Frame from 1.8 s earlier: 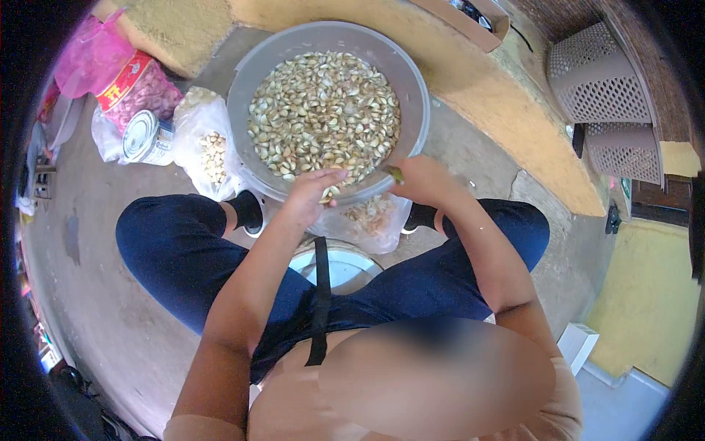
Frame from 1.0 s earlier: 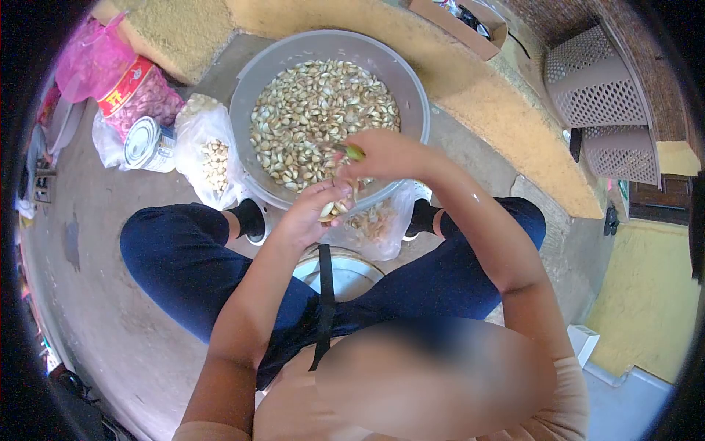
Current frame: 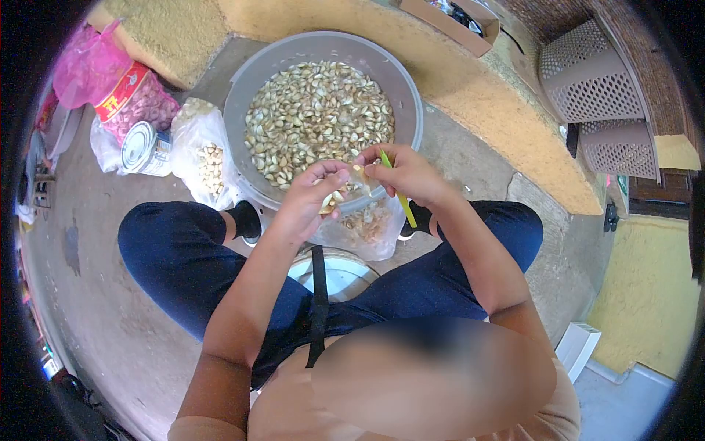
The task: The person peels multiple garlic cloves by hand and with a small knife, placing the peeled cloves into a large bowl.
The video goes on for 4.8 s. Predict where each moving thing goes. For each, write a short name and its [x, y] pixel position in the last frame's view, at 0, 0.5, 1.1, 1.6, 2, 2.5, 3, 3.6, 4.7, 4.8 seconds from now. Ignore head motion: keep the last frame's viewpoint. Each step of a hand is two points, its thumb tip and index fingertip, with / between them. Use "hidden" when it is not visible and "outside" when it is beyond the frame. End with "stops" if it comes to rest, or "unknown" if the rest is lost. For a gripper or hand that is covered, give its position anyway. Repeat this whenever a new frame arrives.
small knife with yellow-green handle: [398, 190] [391, 188] [385, 172] [375, 176] [386, 186] [392, 183] [392, 193] [389, 193] [399, 210] [403, 215]
handful of garlic cloves: [329, 202] [328, 202] [329, 201] [331, 200] [333, 199] [335, 198] [333, 198] [330, 198] [304, 185] [304, 187]
left hand: [343, 173]/[345, 171] [345, 172]/[345, 175] [345, 168]/[345, 168] [343, 172]/[340, 174] [338, 171]/[337, 172] [352, 172]/[352, 176] [351, 176]/[350, 177] [348, 173]/[348, 174] [310, 159]/[310, 158] [310, 161]/[313, 162]
right hand: [365, 171]/[358, 165] [354, 178]/[360, 167] [357, 172]/[364, 160] [354, 182]/[367, 173] [351, 172]/[353, 164] [357, 167]/[361, 155] [362, 164]/[359, 163] [360, 157]/[355, 160] [365, 197]/[368, 197] [370, 203]/[371, 205]

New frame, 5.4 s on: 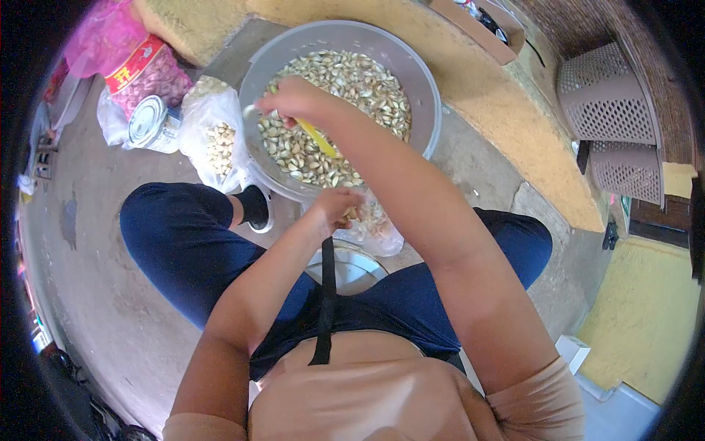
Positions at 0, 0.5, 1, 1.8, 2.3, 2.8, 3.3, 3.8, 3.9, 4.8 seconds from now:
small knife with yellow-green handle: [308, 129] [374, 145] [409, 173] [418, 197] [413, 195] [408, 193] [413, 189] [406, 201] stops
handful of garlic cloves: [348, 215] [342, 191] [352, 199] [344, 186] [345, 173] [348, 165] [352, 169] [358, 173] [360, 174] [365, 181]
garlic clove: hidden hidden [376, 181] [362, 162] [361, 158] [372, 164] [377, 167] [382, 169] [383, 168] [388, 164]
left hand: [363, 197]/[362, 201] [352, 165]/[355, 167] [364, 171]/[375, 174] [355, 161]/[359, 157] [362, 161]/[360, 155] [369, 167]/[372, 156] [369, 169]/[366, 162] [374, 170]/[371, 164] [375, 173]/[373, 167] [374, 182]/[376, 175]
right hand: [264, 107]/[276, 112] [362, 168]/[351, 144] [387, 173]/[391, 168] [389, 189]/[392, 183] [385, 221]/[386, 208] [375, 173]/[376, 170] [380, 178]/[380, 170] [382, 170]/[382, 165] [387, 166]/[384, 163] [397, 157]/[391, 158]

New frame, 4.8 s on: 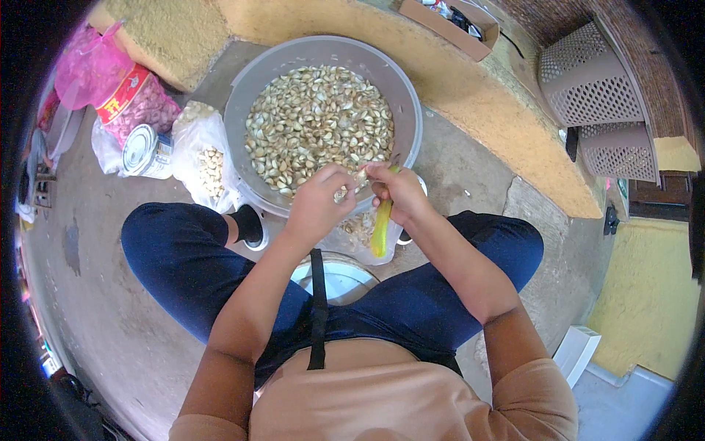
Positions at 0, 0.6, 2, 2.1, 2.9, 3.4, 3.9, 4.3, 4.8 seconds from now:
small knife with yellow-green handle: [383, 212] [377, 181] [385, 189] [385, 189] [378, 196] [381, 206] [395, 199] [391, 217] [391, 203]
handful of garlic cloves: [339, 194] [326, 182] [325, 193] [325, 193] [329, 200] stops
garlic clove: [361, 175] [352, 176] [352, 172] [352, 172] [344, 177] [351, 178] [376, 161] [355, 182] [373, 168]
left hand: [349, 194]/[349, 187] [348, 181]/[345, 179] [344, 175]/[345, 174] [344, 174]/[345, 173] [335, 172]/[342, 174] [332, 169]/[336, 171] [332, 175]/[335, 180] stops
right hand: [369, 167]/[364, 169] [356, 182]/[360, 172] [353, 181]/[358, 175] [353, 181]/[357, 175] [350, 182]/[351, 176] [349, 176]/[355, 175] [376, 159]/[377, 162] [362, 178]/[357, 184] [373, 164]/[371, 169]

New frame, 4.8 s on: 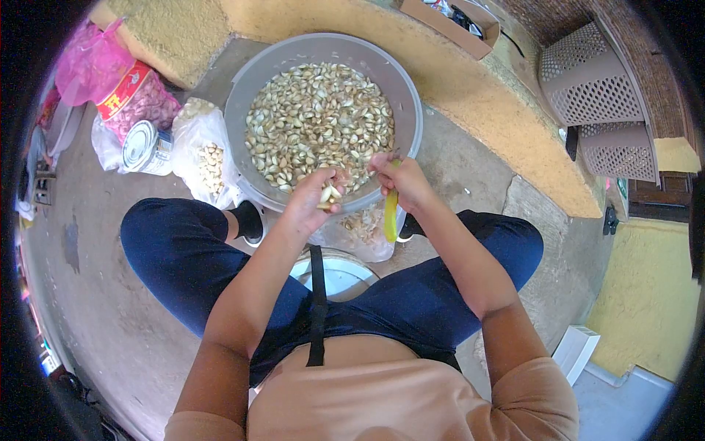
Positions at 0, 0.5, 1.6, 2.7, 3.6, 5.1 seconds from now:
small knife with yellow-green handle: [391, 198] [407, 190] hidden [304, 163] [377, 201] [387, 192]
handful of garlic cloves: [328, 196] hidden [326, 208] hidden [335, 209] [332, 204]
garlic clove: [373, 163] [387, 151] hidden [244, 143] hidden hidden
garlic clove: hidden hidden hidden hidden [341, 191] [361, 181]
left hand: [333, 169]/[337, 174] [358, 233]/[367, 226] [338, 175]/[346, 193] [346, 241]/[341, 240] [341, 174]/[361, 191] [352, 181]/[354, 183]
right hand: [373, 159]/[372, 164] [385, 150]/[388, 155] [355, 186]/[362, 187] [265, 148]/[267, 148] [361, 213]/[355, 194] [374, 191]/[370, 178]

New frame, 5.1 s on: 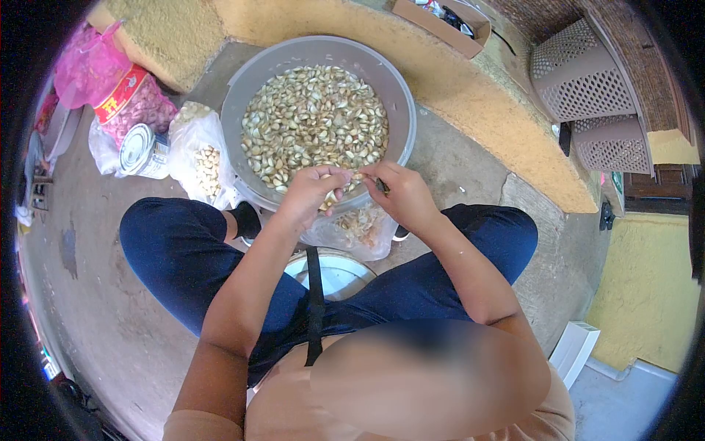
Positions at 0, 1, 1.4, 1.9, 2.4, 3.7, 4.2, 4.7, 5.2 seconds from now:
small knife with yellow-green handle: [382, 186] [397, 207] [393, 208] [390, 206] [390, 207] [392, 210] [412, 192] [413, 193] [386, 180]
handful of garlic cloves: [328, 200] [331, 195] [333, 193] [333, 195] [335, 183] [334, 195] [332, 201] hidden hidden
garlic clove: [356, 176] [361, 177] [356, 176] [363, 168] [362, 171] [360, 178] [394, 145] [388, 152] hidden
left hand: [347, 176]/[349, 179] [352, 175]/[352, 172] [350, 173]/[350, 175] [343, 168]/[347, 174] [354, 180]/[347, 174] [354, 180]/[356, 180] [350, 186]/[352, 186] [367, 222]/[365, 219] [358, 218]/[360, 224]
right hand: [369, 185]/[365, 173] [367, 178]/[360, 175] [363, 174]/[363, 173] [369, 168]/[366, 170] [368, 171]/[371, 172] [364, 177]/[363, 177] [405, 141]/[399, 151] [396, 149]/[396, 157] [385, 187]/[389, 183]

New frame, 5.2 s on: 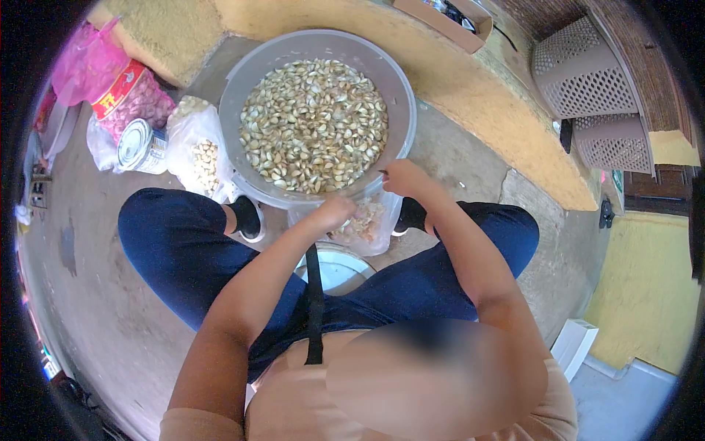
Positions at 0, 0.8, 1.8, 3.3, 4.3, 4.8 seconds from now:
small knife with yellow-green handle: [386, 174] [366, 161] [412, 193] [382, 208] [385, 204] [381, 175]
left hand: [357, 213]/[359, 218] [344, 173]/[357, 184] [351, 164]/[357, 169] [350, 167]/[357, 163] [349, 161]/[359, 158] [356, 167]/[361, 174]
right hand: [385, 181]/[389, 177] [352, 165]/[354, 159] [378, 169]/[375, 162] [366, 161]/[356, 163] [367, 183]/[368, 182] [354, 184]/[372, 170]

